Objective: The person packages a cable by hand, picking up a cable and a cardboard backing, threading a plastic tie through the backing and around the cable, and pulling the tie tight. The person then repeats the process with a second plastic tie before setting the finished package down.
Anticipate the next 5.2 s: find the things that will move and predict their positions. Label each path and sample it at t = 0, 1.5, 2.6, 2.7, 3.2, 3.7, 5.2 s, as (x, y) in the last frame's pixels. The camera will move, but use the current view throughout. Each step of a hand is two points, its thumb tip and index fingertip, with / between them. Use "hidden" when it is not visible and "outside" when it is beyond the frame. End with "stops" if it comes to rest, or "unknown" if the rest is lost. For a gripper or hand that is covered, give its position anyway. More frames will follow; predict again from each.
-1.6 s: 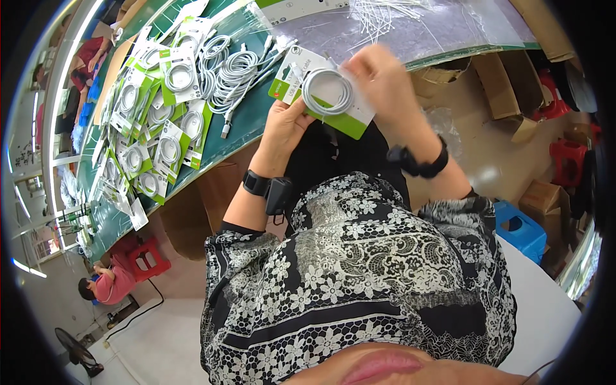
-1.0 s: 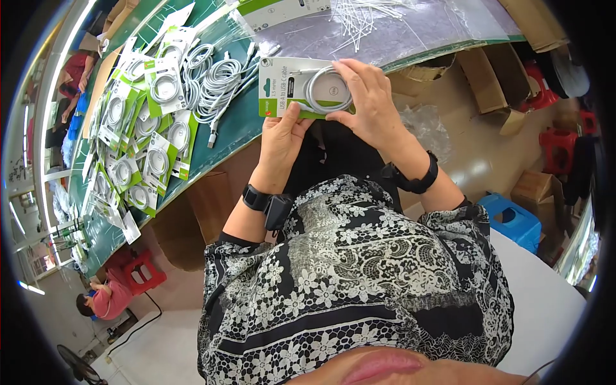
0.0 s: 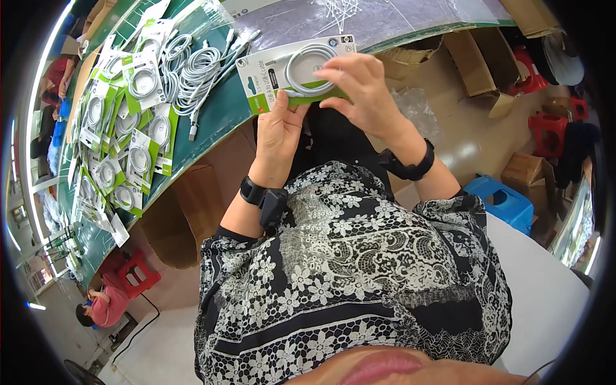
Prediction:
green and white cardboard backing: (296, 73) (302, 78) (281, 114) (283, 113) (275, 92) (216, 51) (274, 50)
coiled white USB cable: (310, 69) (322, 72) (288, 114) (289, 114) (269, 97) (207, 60) (279, 46)
white plastic tie: hidden hidden hidden hidden (321, 31) (273, 73) (290, 89)
left hand: (280, 92)/(278, 75) (299, 93)/(296, 76) (263, 135)/(263, 118) (264, 135)/(265, 119) (255, 120)/(261, 103) (223, 87)/(229, 84) (257, 84)/(266, 74)
right hand: (335, 97)/(328, 71) (341, 93)/(331, 90) (346, 28)/(347, 26) (347, 27)/(348, 24) (331, 31)/(329, 27) (287, 51)/(287, 46) (310, 72)/(308, 57)

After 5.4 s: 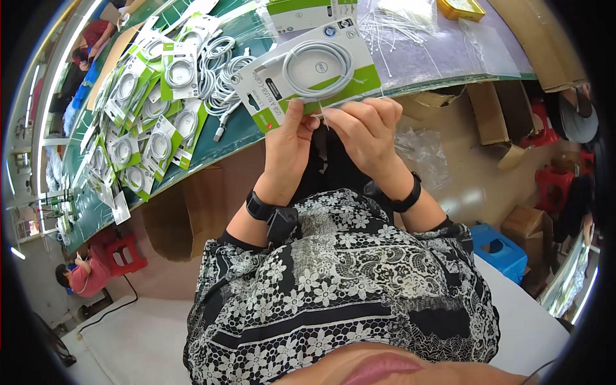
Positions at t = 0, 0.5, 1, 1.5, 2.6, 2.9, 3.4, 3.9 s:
green and white cardboard backing: (308, 75) (333, 114) (345, 127) (355, 142) (320, 91) (309, 90) (303, 85) (298, 89)
coiled white USB cable: (317, 69) hidden hidden hidden (356, 90) (338, 93) (323, 88) (326, 92)
white plastic tie: (322, 115) (314, 59) (343, 59) (366, 73) (346, 122) (335, 126) (334, 128) (331, 130)
left hand: (294, 102)/(300, 94) (315, 126)/(305, 109) (326, 134)/(318, 110) (333, 143)/(328, 117) (317, 116)/(312, 99) (310, 114)/(302, 94) (298, 112)/(293, 91) (298, 111)/(291, 91)
right hand: (340, 121)/(337, 114) (335, 121)/(335, 118) (352, 110)/(340, 91) (339, 115)/(324, 103) (387, 116)/(385, 112) (346, 117)/(351, 111) (343, 115)/(345, 111) (341, 122)/(342, 115)

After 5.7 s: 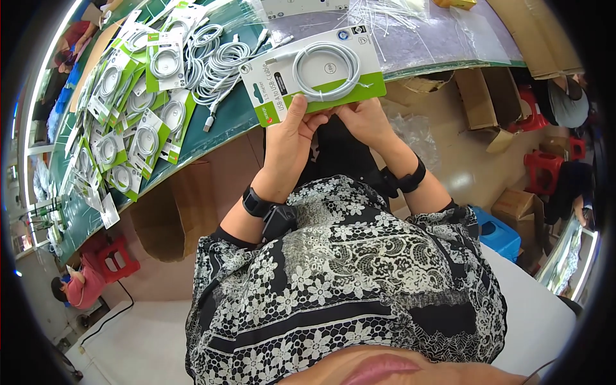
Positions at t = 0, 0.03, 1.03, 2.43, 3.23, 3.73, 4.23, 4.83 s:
green and white cardboard backing: (313, 75) (313, 75) (313, 72) (329, 77) (311, 63) (328, 68) (309, 58) (398, 120)
white plastic tie: (321, 97) (321, 97) (329, 98) (357, 62) (351, 47) hidden hidden (300, 111)
white plastic tie: hidden hidden hidden (372, 66) (319, 85) (333, 90) (346, 94) (393, 55)
left hand: (299, 97)/(306, 87) (300, 97)/(307, 87) (303, 89)/(299, 80) (310, 89)/(327, 87) (301, 87)/(305, 81) (310, 82)/(333, 76) (321, 87)/(323, 72) (344, 105)/(349, 85)
right hand: (333, 103)/(328, 96) (332, 101)/(328, 95) (364, 72)/(374, 52) (379, 82)/(370, 74) (334, 87)/(336, 84) (344, 88)/(343, 79) (370, 91)/(372, 78) (360, 105)/(361, 98)

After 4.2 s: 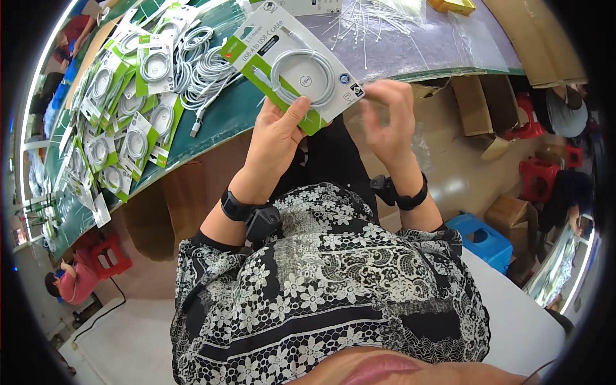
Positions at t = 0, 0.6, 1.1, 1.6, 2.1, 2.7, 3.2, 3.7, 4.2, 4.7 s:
green and white cardboard backing: (292, 67) (381, 133) (394, 158) (385, 153) (317, 55) (393, 153) (289, 55) (304, 62) (319, 69) (306, 73)
coiled white USB cable: (302, 79) hidden hidden hidden (328, 87) (321, 88) (315, 89) (319, 94) (332, 98) (318, 98)
white plastic tie: hidden (279, 125) (284, 142) (276, 132) (281, 147) (287, 162) (239, 98) (242, 107) hidden hidden
white plastic tie: (329, 104) (382, 63) (400, 71) (383, 70) (335, 111) (371, 59) (325, 115) (325, 118) (329, 126) (332, 132)
left hand: (303, 98)/(307, 81) (326, 117)/(330, 98) (336, 119)/(344, 101) (331, 123)/(334, 101) (320, 110)/(306, 94) (326, 129)/(333, 113) (313, 115)/(302, 99) (313, 121)/(299, 104) (319, 127)/(305, 109) (310, 122)/(308, 95)
right hand: (354, 102)/(356, 88) (346, 115)/(347, 107) (352, 118)/(354, 105) (362, 126)/(365, 107) (348, 108)/(348, 101) (337, 122)/(344, 110) (335, 115)/(337, 105) (334, 113)/(336, 107) (331, 109)/(336, 105) (331, 115)/(327, 101)

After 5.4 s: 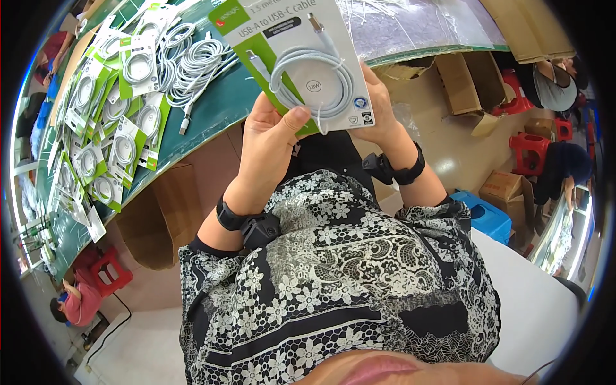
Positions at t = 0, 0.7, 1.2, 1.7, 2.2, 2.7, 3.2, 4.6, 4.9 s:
green and white cardboard backing: (298, 60) (293, 60) (298, 55) (290, 66) (269, 87) (259, 91) (256, 94) (300, 91) (312, 89)
coiled white USB cable: (312, 83) (299, 75) (298, 66) (298, 83) (273, 105) (262, 108) (261, 112) (303, 109) (316, 102)
white plastic tie: hidden hidden hidden (247, 80) (247, 85) (249, 95) (251, 101) hidden hidden
white plastic tie: (321, 119) (301, 102) (297, 91) (297, 106) (296, 122) (296, 131) hidden (299, 121) (305, 115)
left hand: (303, 110)/(301, 84) (289, 80)/(286, 67) (283, 70)/(286, 63) (286, 86)/(286, 78) (278, 97)/(278, 93) (282, 106)/(281, 101) (287, 113)/(284, 105) (275, 100)/(286, 92) (283, 96)/(292, 89)
right hand: (327, 107)/(320, 85) (315, 101)/(308, 87) (313, 97)/(308, 87) (320, 58)/(322, 48) (287, 73)/(293, 69) (291, 95)/(288, 88) (285, 95)/(288, 91) (320, 105)/(312, 90) (322, 102)/(313, 87)

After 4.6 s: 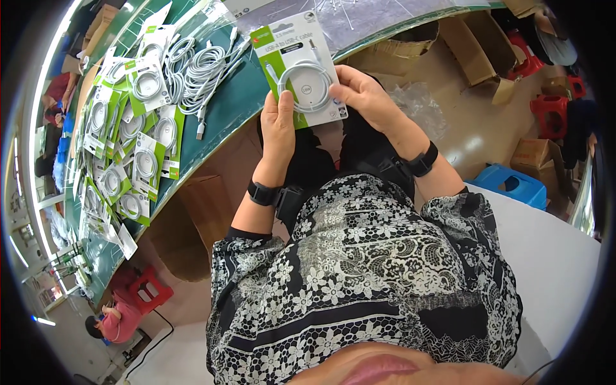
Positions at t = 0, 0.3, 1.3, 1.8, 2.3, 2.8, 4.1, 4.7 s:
green and white cardboard backing: (299, 69) (304, 68) (112, 93) (121, 113) (129, 102) (139, 109) stops
coiled white USB cable: (306, 87) (311, 80) (117, 97) (122, 117) (133, 108) (142, 117) stops
coiled white USB cable: (210, 61) (210, 61) (210, 61) (210, 61) (210, 61) (208, 69) (208, 42) (258, 47)
left hand: (283, 90)/(294, 82) (291, 85)/(299, 78) (116, 106)/(113, 110) (117, 128)/(115, 125) (129, 120)/(122, 115) (139, 125)/(126, 127) (219, 62)/(245, 50) (251, 49)/(248, 39)
right hand: (329, 87)/(319, 75) (330, 84)/(320, 72) (322, 34)/(318, 32) (213, 95)/(204, 88) (199, 108)/(195, 98) (224, 108)/(219, 106) outside (285, 30)/(273, 19)

